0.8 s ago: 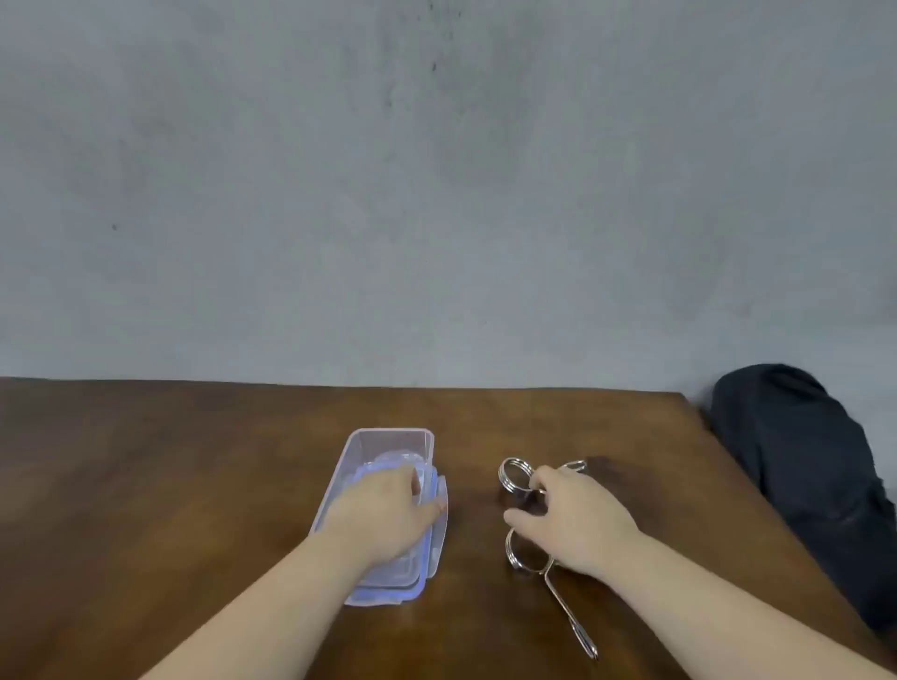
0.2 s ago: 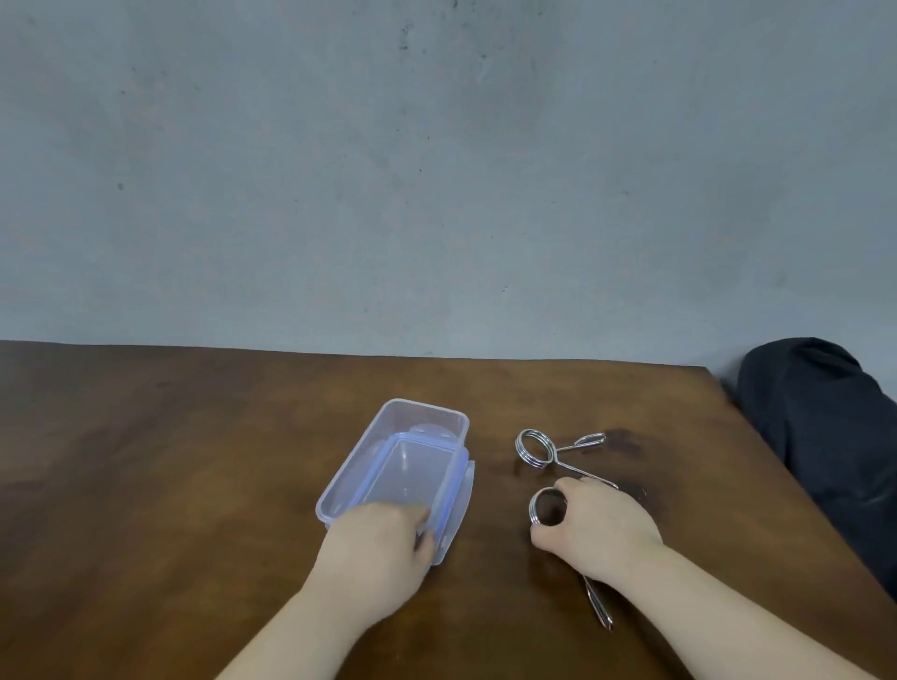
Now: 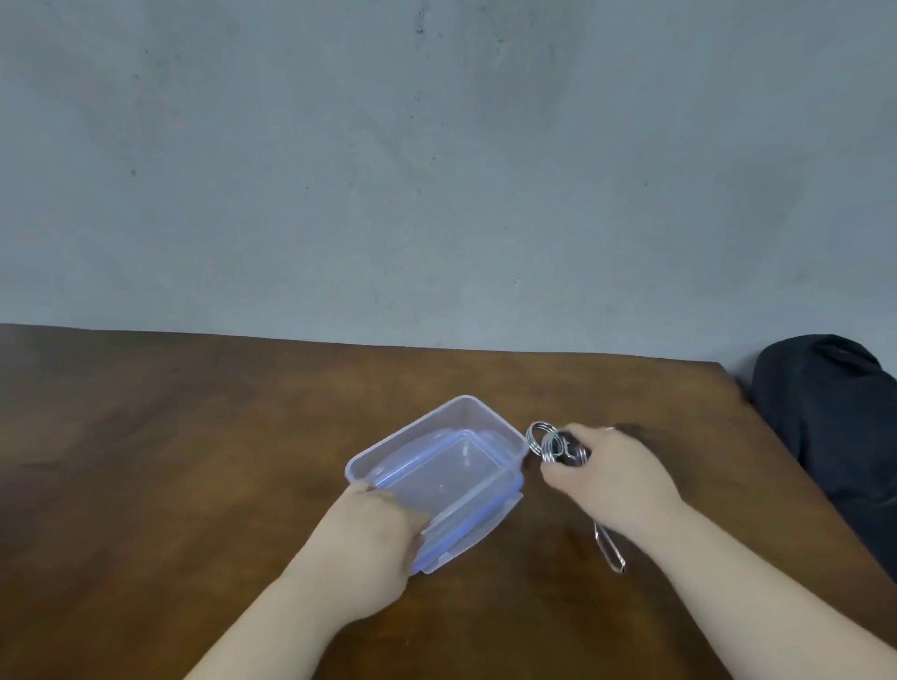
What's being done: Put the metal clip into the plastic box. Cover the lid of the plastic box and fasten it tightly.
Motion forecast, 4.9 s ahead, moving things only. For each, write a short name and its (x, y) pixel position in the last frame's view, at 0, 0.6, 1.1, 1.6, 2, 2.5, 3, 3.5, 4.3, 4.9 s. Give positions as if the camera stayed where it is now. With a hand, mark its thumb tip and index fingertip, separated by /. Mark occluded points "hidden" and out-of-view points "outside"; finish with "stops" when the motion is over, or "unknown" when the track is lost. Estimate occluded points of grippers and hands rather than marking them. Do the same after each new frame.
clear plastic box: (439, 467) (505, 549) (506, 535) (513, 528) (538, 511) (538, 504) (540, 504) (540, 503) (549, 449) (538, 478)
clear lid with blue rim: (447, 495) (503, 582) (525, 520) (525, 520) (525, 520) (525, 520) (525, 520) (525, 520) (586, 574) (548, 476)
metal spring clip: (583, 478) (484, 532) (522, 465) stops
metal spring clip: (554, 443) (554, 443) (558, 445) (562, 447) (557, 399) (526, 493) (543, 495) (554, 462) stops
left hand: (404, 537)/(397, 553) (413, 555)/(433, 566) (467, 597)/(418, 459) (481, 584)/(459, 469) (499, 570)/(489, 461) (509, 559)/(495, 475) (511, 559)/(498, 471) (521, 579)/(488, 451) (477, 553)/(484, 559) (462, 401)/(471, 424)
right hand: (546, 467)/(554, 463) (459, 534)/(474, 510) (501, 430)/(503, 420) (543, 463)/(533, 430) (521, 421)/(515, 387) (508, 513)/(498, 471) (519, 516)/(513, 477) (551, 573)/(583, 567) (550, 487)/(592, 495) (619, 456)/(627, 467)

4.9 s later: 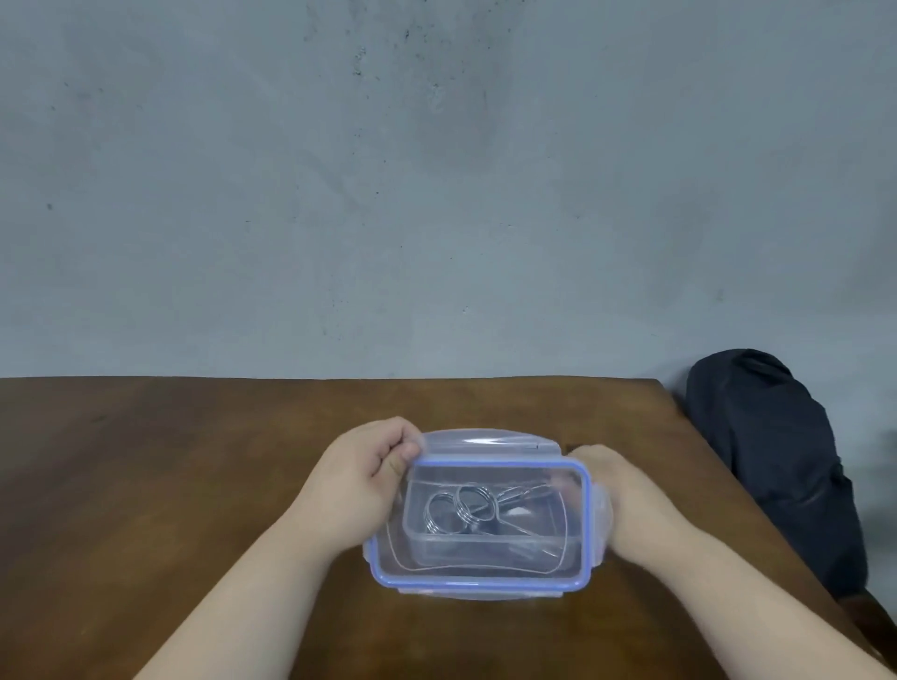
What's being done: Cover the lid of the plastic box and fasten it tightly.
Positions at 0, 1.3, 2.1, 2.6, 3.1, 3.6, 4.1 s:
clear lid with blue rim: (484, 520) (495, 490) (494, 494) (494, 494) (496, 500) stops
left hand: (406, 440)/(416, 463) (417, 449)/(419, 463) (418, 460)/(430, 442) (434, 474)/(442, 436) (453, 574)/(470, 446) (466, 561)/(474, 444) (476, 566)/(467, 440)
right hand: (565, 482)/(572, 494) (548, 440)/(558, 461) (546, 445)/(538, 453) (546, 458)/(525, 440) (541, 573)/(508, 446) (535, 564)/(497, 452) (529, 566)/(500, 452)

